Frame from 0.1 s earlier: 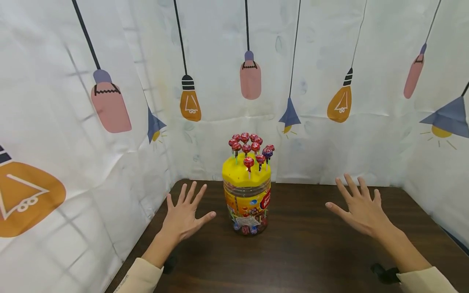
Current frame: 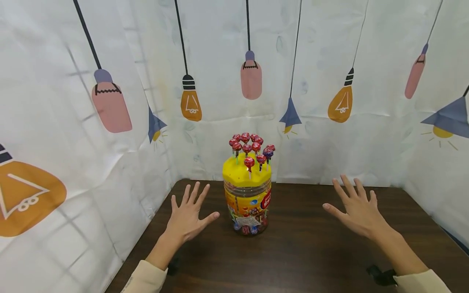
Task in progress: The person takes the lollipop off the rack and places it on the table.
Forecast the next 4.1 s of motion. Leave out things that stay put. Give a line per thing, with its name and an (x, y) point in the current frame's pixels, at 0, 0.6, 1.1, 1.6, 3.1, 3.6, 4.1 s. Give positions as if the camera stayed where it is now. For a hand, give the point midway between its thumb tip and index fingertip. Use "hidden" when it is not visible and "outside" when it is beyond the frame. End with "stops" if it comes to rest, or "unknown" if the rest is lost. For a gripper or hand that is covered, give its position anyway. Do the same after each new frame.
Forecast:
dark red lollipop with green stick: (272, 148) (272, 148) (272, 148) (272, 148) (299, 164) (302, 177) (307, 183)
left hand: (205, 201) (220, 197) (230, 196) stops
right hand: (325, 193) (299, 183) (282, 163) (269, 149) (292, 163) (295, 176) (300, 184)

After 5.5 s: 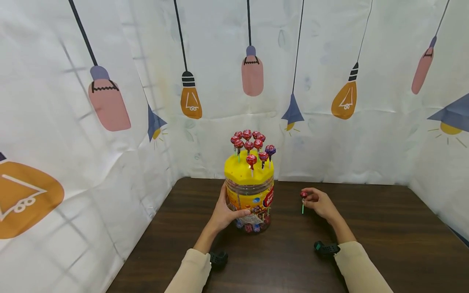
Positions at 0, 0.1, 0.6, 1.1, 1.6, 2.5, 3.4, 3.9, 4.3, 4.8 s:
purple lollipop: (270, 151) (270, 151) (270, 151) (270, 151) (270, 151) (270, 151) (271, 150) (280, 137) (289, 150) (301, 169)
right hand: (297, 198) (297, 198) (297, 200) (296, 201) (302, 188) (274, 165) (265, 151) (273, 137) (281, 151) (293, 171)

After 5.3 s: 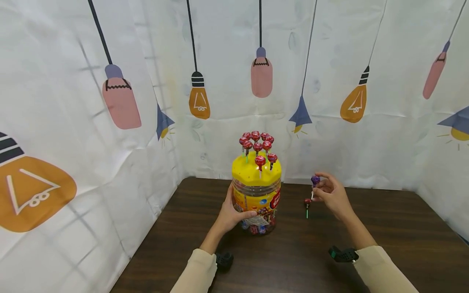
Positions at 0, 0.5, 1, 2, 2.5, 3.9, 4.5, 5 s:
purple lollipop: (315, 181) (319, 190) (317, 198) (315, 201) stops
right hand: (308, 183) (312, 193) (311, 199) (308, 205) (309, 205) (273, 161) (265, 161) (267, 156)

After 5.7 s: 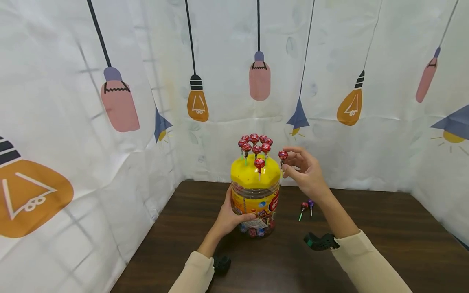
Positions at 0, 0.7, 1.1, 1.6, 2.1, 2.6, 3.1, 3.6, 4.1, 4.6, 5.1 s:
red lollipop with yellow stick: (283, 155) (299, 164) (310, 170) (317, 179) (318, 190) (318, 197) (314, 199) (315, 201) stops
right hand: (277, 159) (292, 168) (303, 172) (310, 182) (312, 193) (313, 199) (312, 203) (311, 204) (311, 205) (303, 182) (271, 169)

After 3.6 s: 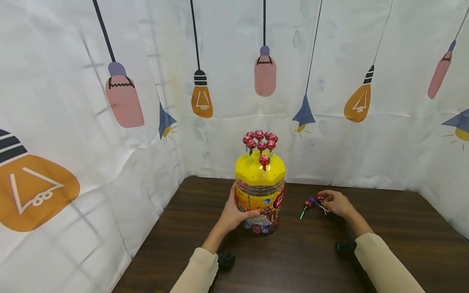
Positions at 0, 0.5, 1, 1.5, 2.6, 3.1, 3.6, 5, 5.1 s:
red lollipop with white stick: (264, 160) (264, 160) (264, 160) (264, 160) (264, 162) (271, 154) (295, 165) (337, 171) (337, 173)
right hand: (316, 202) (316, 203) (308, 180) (276, 166) (258, 163) (265, 157) (289, 167) (330, 173) (330, 175)

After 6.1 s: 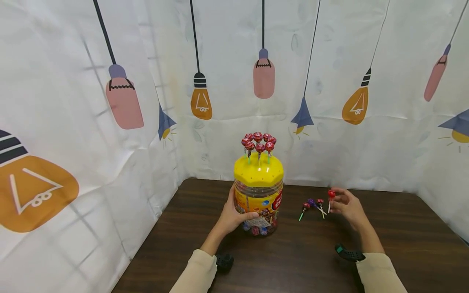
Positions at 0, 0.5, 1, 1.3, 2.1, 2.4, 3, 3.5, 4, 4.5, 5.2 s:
red lollipop with white stick: (331, 195) (330, 201) (330, 203) (328, 203) (327, 205) (327, 205) hidden hidden hidden hidden hidden
red lollipop with yellow stick: (272, 141) (272, 141) (272, 141) (272, 141) (272, 141) (272, 141) (272, 141) (272, 141) (272, 140) (284, 135) (304, 163)
right hand: (325, 197) (325, 204) (325, 206) (323, 207) (325, 205) (324, 193) (292, 179) (272, 150) (266, 141) (277, 135) (297, 164)

